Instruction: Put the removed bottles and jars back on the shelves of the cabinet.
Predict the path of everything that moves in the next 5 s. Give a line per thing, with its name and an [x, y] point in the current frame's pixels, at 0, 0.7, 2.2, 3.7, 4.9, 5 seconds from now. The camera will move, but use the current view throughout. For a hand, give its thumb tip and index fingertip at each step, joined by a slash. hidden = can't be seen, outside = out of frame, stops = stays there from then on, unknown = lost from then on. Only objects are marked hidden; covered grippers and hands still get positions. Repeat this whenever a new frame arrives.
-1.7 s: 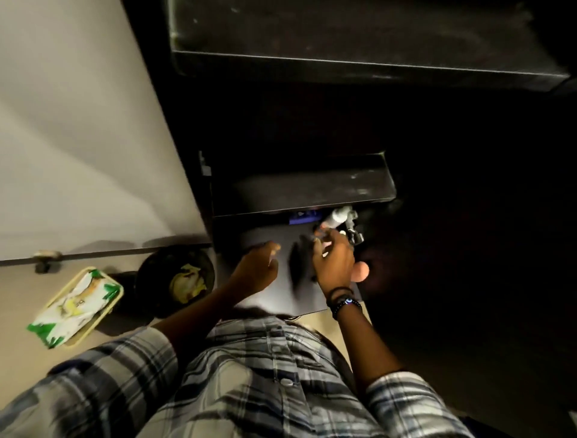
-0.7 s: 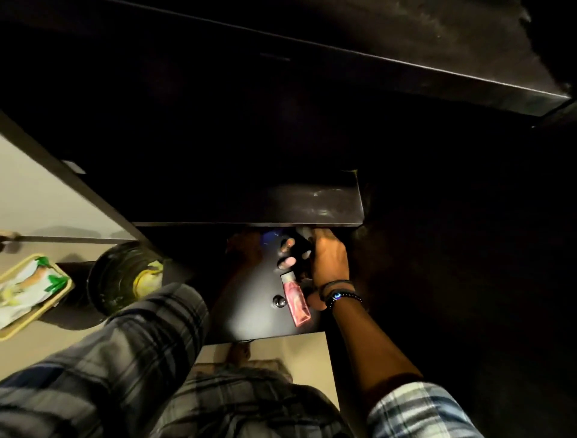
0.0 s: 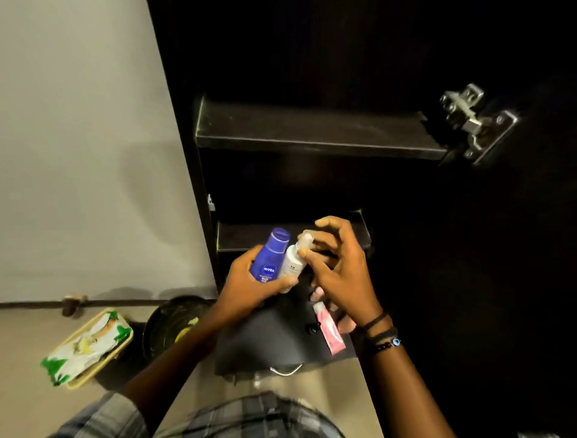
blue Nivea lotion bottle: [270, 257] outside outside hidden hidden hidden
white spray bottle: [294, 262] outside outside hidden hidden hidden
peach oval bottle: [346, 323] hidden hidden hidden [343, 317] [341, 307]
small dark dropper bottle: [312, 329] [312, 329] [312, 329] [312, 329] [313, 318] [309, 310]
left hand: [294, 282]/[280, 253] outside unknown
right hand: [306, 252]/[317, 226] outside outside [329, 320]/[346, 303] [348, 324]/[348, 307] [348, 317]/[347, 295]

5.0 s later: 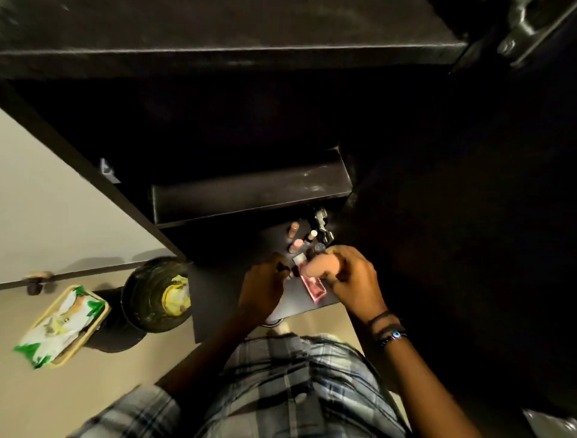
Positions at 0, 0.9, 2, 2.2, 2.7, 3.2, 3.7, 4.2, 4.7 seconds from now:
peach oval bottle: [322, 266] [200, 153] [198, 159] stops
small dark dropper bottle: [287, 270] hidden [185, 175] stops
small pink bottle: [296, 246] [296, 246] [296, 246] [296, 246] [295, 249] [295, 252] [198, 152] outside outside
red Wild Stone bottle: [316, 249] [316, 249] [316, 249] [316, 249] [316, 249] [318, 249] [255, 148] outside outside
left hand: [284, 271]/[287, 267] [175, 172]/[179, 175] [271, 242]/[271, 224] [290, 265]/[289, 250] [306, 260]/[306, 241] [299, 250]/[300, 243] [201, 156]/[187, 120] unknown
right hand: [330, 276]/[327, 253] [210, 162]/[204, 129] [313, 221]/[315, 225] [332, 257]/[332, 254] [316, 264]/[321, 244] [314, 253]/[322, 245] [230, 165]/[259, 131] outside outside

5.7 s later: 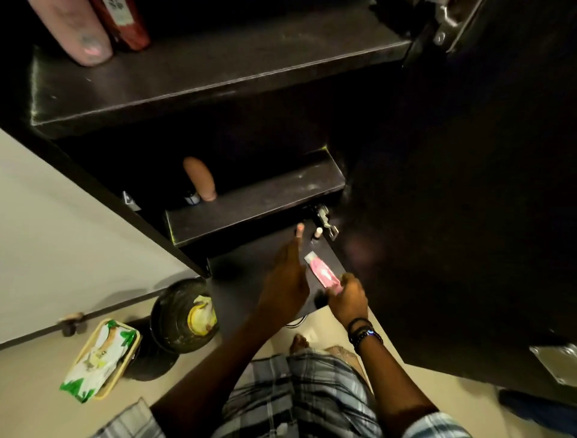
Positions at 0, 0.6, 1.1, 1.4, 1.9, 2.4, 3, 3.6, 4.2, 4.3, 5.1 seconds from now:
pink Pond's tube: [324, 273] [311, 265] [267, 204] [252, 202] [231, 204] stops
orange lip balm stick: [299, 232] [299, 232] [299, 232] [299, 232] [299, 232] hidden hidden [285, 253] [225, 238] [219, 233] [150, 5]
dark nail polish with white cap: [317, 235] [317, 235] [317, 235] [317, 235] [317, 235] hidden hidden [309, 245] [253, 235] [244, 233] [240, 13]
left hand: [307, 268]/[301, 237] [283, 269]/[279, 258] [248, 220]/[241, 211] [226, 225]/[221, 216] [212, 232]/[204, 223] [251, 233]/[253, 237] [307, 239]/[307, 222] [281, 247]/[282, 242] [201, 221]/[194, 209] [193, 216]/[183, 201] outside
right hand: [329, 290]/[338, 281] [318, 278]/[320, 285] [273, 224]/[273, 229] [246, 222]/[239, 220] [231, 213]/[231, 228] [279, 226]/[279, 230] [316, 236]/[310, 225] [306, 245]/[308, 246] [242, 235]/[243, 234] [234, 230]/[234, 229] outside

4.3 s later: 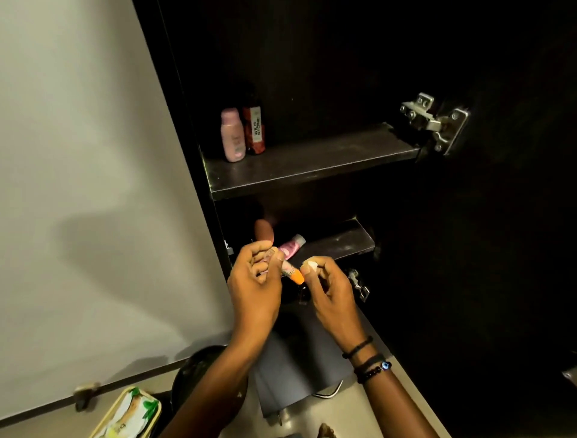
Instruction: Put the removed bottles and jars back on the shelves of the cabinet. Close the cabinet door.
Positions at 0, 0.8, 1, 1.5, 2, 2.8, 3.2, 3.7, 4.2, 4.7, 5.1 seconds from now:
orange lip balm stick: [290, 271] [289, 133] [278, 124] [278, 135] [273, 135] stops
dark nail polish with white cap: [309, 271] [330, 138] [315, 116] [297, 126] [293, 128] stops
dark mirrored cabinet door: [496, 221] [496, 221] [496, 221] [496, 221] [496, 221] [496, 221] [496, 221] outside outside [460, 336] [313, 229]
left hand: [281, 253]/[272, 243] [298, 129]/[279, 86] [287, 124]/[272, 87] [287, 148]/[270, 106] [279, 148]/[262, 108] [289, 337]/[286, 294] [307, 389]/[298, 349] outside/[360, 393] outside outside/[347, 425] [265, 366]/[261, 350]
right hand: [305, 266]/[303, 267] [325, 132]/[311, 127] [309, 116]/[305, 103] [294, 128]/[293, 112] [292, 132]/[292, 110] [304, 298]/[327, 275] [349, 372]/[385, 358] [505, 420]/[561, 431] outside outside [266, 379]/[272, 369]

